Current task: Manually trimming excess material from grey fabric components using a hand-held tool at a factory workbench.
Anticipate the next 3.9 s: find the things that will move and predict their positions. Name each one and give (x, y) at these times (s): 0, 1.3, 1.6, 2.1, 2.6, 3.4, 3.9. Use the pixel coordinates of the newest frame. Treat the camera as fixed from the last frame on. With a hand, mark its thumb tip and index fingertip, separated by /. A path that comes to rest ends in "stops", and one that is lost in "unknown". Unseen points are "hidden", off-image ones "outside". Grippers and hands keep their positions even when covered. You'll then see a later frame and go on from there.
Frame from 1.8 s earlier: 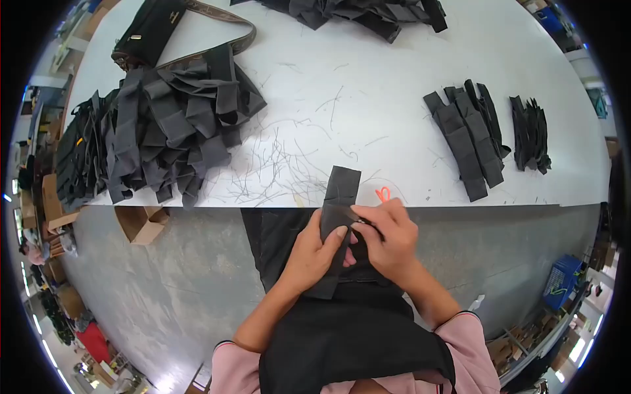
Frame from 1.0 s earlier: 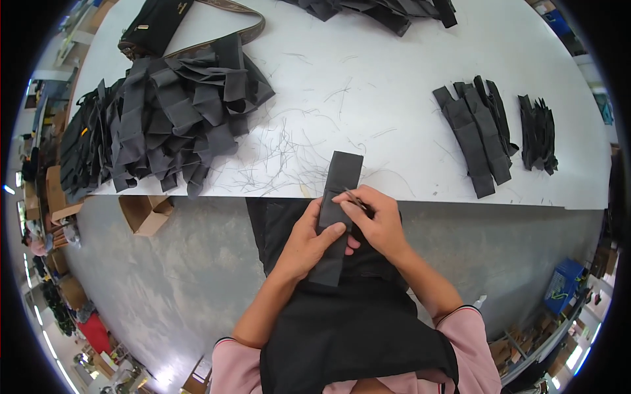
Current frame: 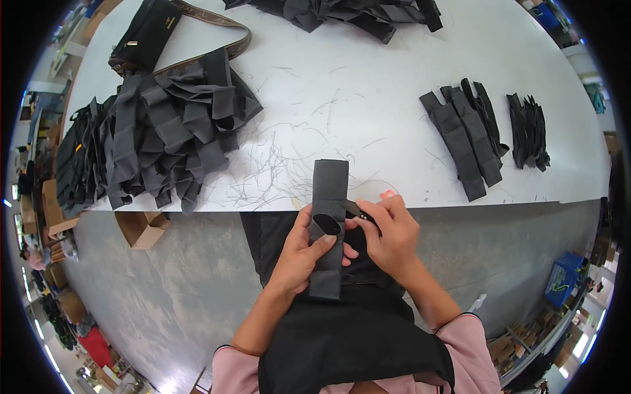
grey fabric strip: (328, 226) (331, 229) (333, 231) (335, 228) (318, 216) (300, 214) (298, 215)
black thread snips with orange cord: (364, 216) (351, 221) (346, 219) (358, 212) (357, 230) (334, 244) (334, 245)
left hand: (336, 235)/(329, 202) (338, 241)/(334, 210) (339, 243)/(335, 209) (340, 240)/(337, 213) (319, 225)/(324, 203) (311, 232)/(301, 200) (307, 234)/(301, 202)
right hand: (364, 218)/(366, 203) (354, 224)/(347, 208) (351, 225)/(347, 206) (356, 218)/(355, 201) (357, 236)/(355, 223) (339, 253)/(340, 235) (338, 250)/(338, 234)

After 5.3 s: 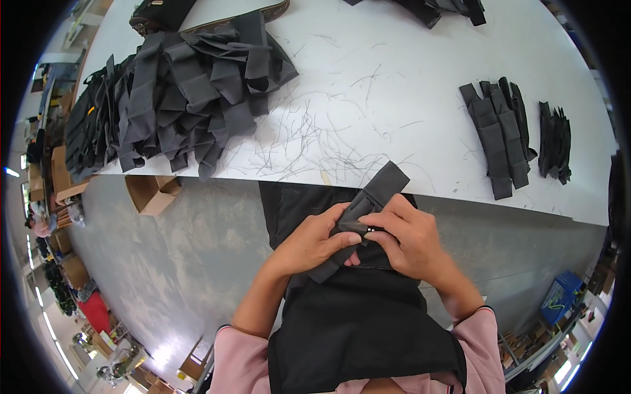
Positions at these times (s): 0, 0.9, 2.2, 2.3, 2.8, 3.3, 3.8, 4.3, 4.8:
grey fabric strip: (355, 220) (337, 159) (343, 166) (342, 167) (317, 159) (323, 163) (321, 163) (339, 155) (334, 167)
black thread snips with orange cord: (367, 230) (369, 236) (361, 236) (365, 239) (390, 231) (382, 230) (388, 221) (382, 204) (361, 261)
left hand: (360, 236)/(363, 216) (332, 153)/(338, 152) (335, 155)/(350, 156) (334, 156)/(346, 157) (299, 151)/(321, 146) (302, 152)/(328, 151) (302, 152)/(333, 153) (325, 150)/(343, 145) (327, 141)/(335, 137)
right hand: (373, 234)/(370, 220) (377, 242)/(371, 228) (368, 241)/(360, 230) (374, 246)/(367, 234) (383, 240)/(388, 221) (379, 239)/(377, 223) (389, 232)/(388, 216) (371, 215)/(371, 198) (369, 250)/(351, 242)

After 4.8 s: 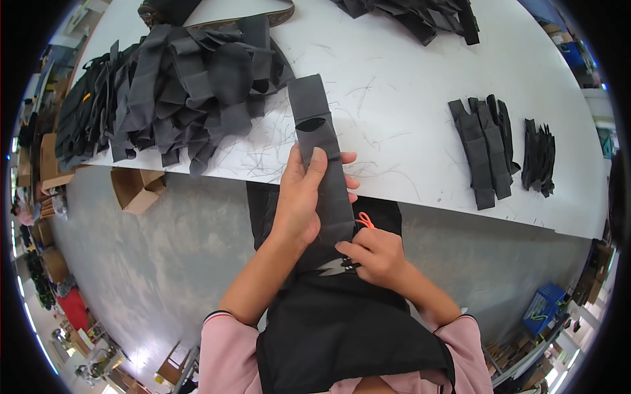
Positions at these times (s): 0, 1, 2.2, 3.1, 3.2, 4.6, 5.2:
grey fabric strip: (325, 169) (327, 168) (330, 175) (346, 203) (349, 202) (336, 232) (337, 238)
black thread snips with orange cord: (347, 263) (368, 224) (376, 221) (367, 202) (371, 201) (384, 223) (385, 225)
left hand: (320, 144)/(327, 141) (324, 157)/(330, 154) (325, 163)/(336, 160) (347, 219)/(335, 174) (348, 219)/(332, 174) (342, 218)/(343, 206) (345, 228)/(345, 211)
right hand: (355, 253)/(338, 244) (369, 233)/(371, 211) (369, 229)/(377, 217) (365, 209)/(363, 187) (365, 203)/(366, 184) (381, 227)/(385, 213) (380, 229)/(386, 215)

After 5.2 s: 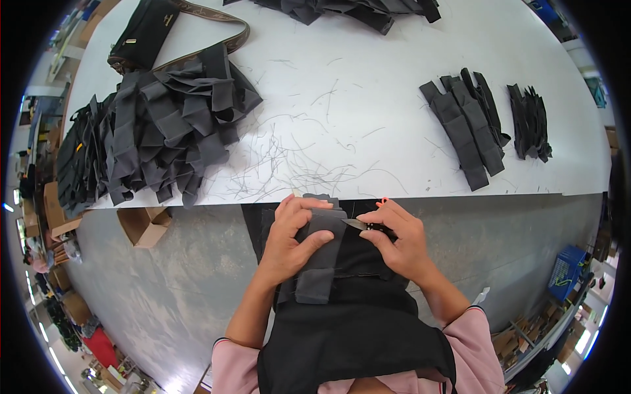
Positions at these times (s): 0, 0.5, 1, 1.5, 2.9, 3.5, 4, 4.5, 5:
grey fabric strip: (323, 246) (326, 242) (314, 224) (323, 202) (317, 214) (326, 217) (321, 217) (321, 211) (312, 209)
black thread snips with orange cord: (369, 227) (352, 224) (377, 211) (367, 213) (357, 218) (373, 216) (366, 212) (335, 177) (364, 218)
left hand: (330, 235)/(327, 219) (339, 250)/(328, 230) (306, 183)/(307, 200) (301, 196)/(304, 186) (340, 219)/(325, 221) (333, 218)/(326, 219) (320, 212)/(320, 204) (314, 206)/(323, 202) (304, 189)/(315, 191)
right hand: (365, 231)/(367, 217) (356, 231)/(350, 215) (368, 226)/(370, 208) (351, 223)/(350, 215) (356, 223)/(355, 205) (363, 221)/(364, 205) (359, 219)/(361, 204) (318, 187)/(323, 189) (345, 225)/(353, 206)

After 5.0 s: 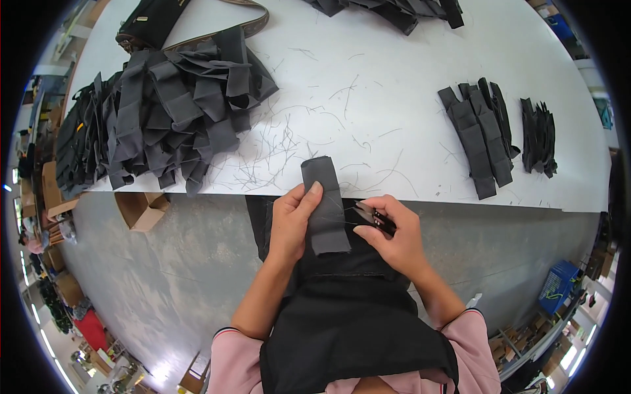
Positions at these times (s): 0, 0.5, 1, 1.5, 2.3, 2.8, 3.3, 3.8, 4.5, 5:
grey fabric strip: (324, 206) (327, 204) (321, 205) (322, 209) (327, 216) (330, 217) stops
black thread snips with orange cord: (377, 219) (388, 216) (371, 219) (365, 221) (361, 223) (370, 225) (369, 225) (356, 229) (351, 233) (359, 239)
left hand: (318, 184)/(328, 187) (315, 187)/(323, 200) (311, 182)/(323, 185) (316, 184)/(325, 191) (323, 192)/(321, 212) (325, 194)/(330, 204) (325, 193)/(333, 203) (328, 193)/(338, 202) stops
right hand: (358, 225)/(367, 206) (369, 236)/(377, 232) (366, 223)/(369, 207) (363, 226)/(365, 213) (370, 230)/(367, 217) (372, 232)/(369, 219) (370, 233)/(369, 220) (367, 234)/(364, 219) (360, 241)/(355, 225) (362, 246)/(361, 228)

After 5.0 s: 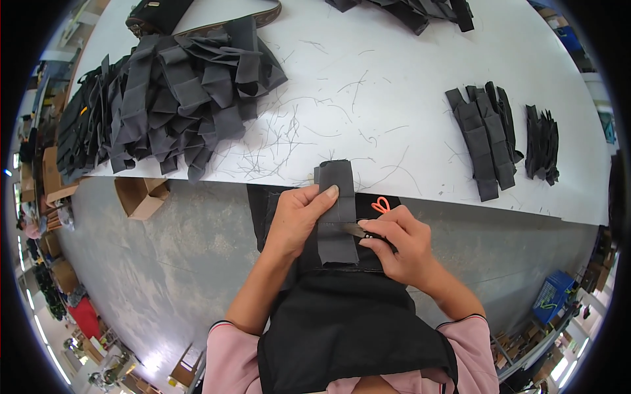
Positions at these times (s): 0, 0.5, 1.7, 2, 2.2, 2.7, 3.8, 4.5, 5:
grey fabric strip: (337, 212) (338, 213) (341, 199) (336, 196) (334, 195) (341, 203) (343, 200) (339, 196) (344, 192)
black thread snips with orange cord: (362, 232) (362, 233) (393, 215) (395, 221) (380, 224) (403, 211) (381, 219) (379, 220) (395, 213)
left hand: (334, 189)/(343, 198) (334, 189)/(343, 198) (334, 176)/(346, 177) (329, 174)/(341, 176) (327, 175)/(339, 177) (333, 179)/(337, 190) (333, 175)/(338, 187) (335, 180)/(327, 196) (328, 162)/(344, 172)
right hand: (364, 240)/(364, 222) (365, 237)/(367, 226) (374, 212)/(379, 213) (382, 221)/(385, 216) (365, 222)/(371, 213) (374, 211)/(383, 204) (376, 227)/(381, 211) (376, 228)/(383, 212) (388, 219)/(391, 201)

